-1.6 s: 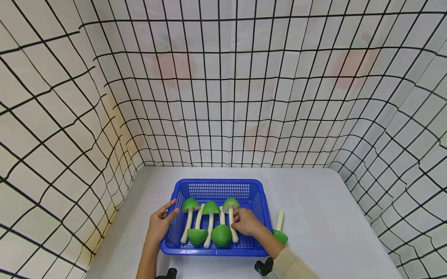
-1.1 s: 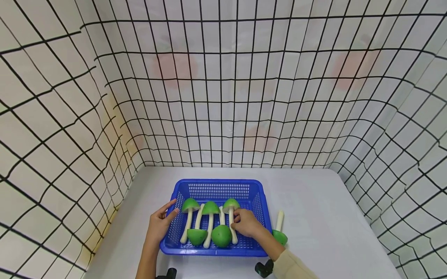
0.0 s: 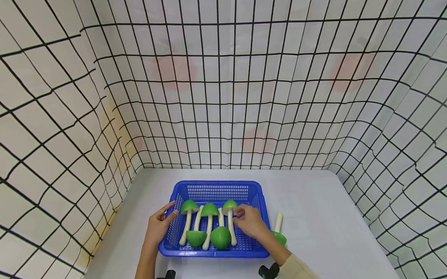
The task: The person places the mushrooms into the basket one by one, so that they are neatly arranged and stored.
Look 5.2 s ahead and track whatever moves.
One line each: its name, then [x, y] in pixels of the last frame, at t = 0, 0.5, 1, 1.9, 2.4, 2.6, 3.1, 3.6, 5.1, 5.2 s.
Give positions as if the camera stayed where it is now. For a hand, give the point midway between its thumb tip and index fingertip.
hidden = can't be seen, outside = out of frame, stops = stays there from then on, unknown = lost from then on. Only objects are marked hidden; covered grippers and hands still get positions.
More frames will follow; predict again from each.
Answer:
right hand: [237, 215] [239, 211] [249, 206] [275, 205] [283, 208] [286, 209] [289, 213] [290, 216] [283, 218] [281, 218]

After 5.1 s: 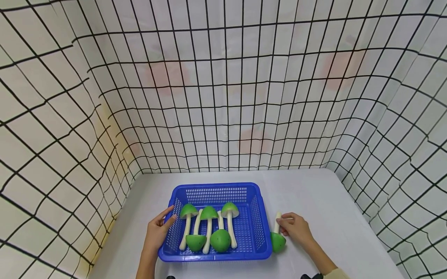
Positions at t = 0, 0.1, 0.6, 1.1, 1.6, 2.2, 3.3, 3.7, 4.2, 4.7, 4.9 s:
green-capped toy mushroom: [277, 232] [276, 232] [277, 232] [283, 230] [287, 229] [289, 226] [286, 220] [284, 218] [280, 215] [277, 212] [274, 210]
right hand: [282, 218] [280, 218] [280, 218] [286, 217] [291, 214] [293, 211] [289, 203] [287, 200] [283, 198] [280, 194] [277, 192]

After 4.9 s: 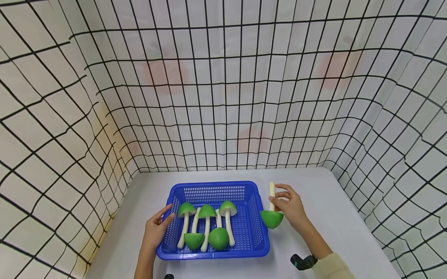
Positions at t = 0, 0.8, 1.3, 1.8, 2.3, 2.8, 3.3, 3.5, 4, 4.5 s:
green-capped toy mushroom: [272, 208] [258, 205] [250, 207] [244, 210] [241, 215] [240, 219] [238, 221] stops
right hand: [275, 191] [261, 188] [252, 189] [245, 192] [242, 197] [241, 201] [239, 203] [238, 205] [239, 206] [242, 206]

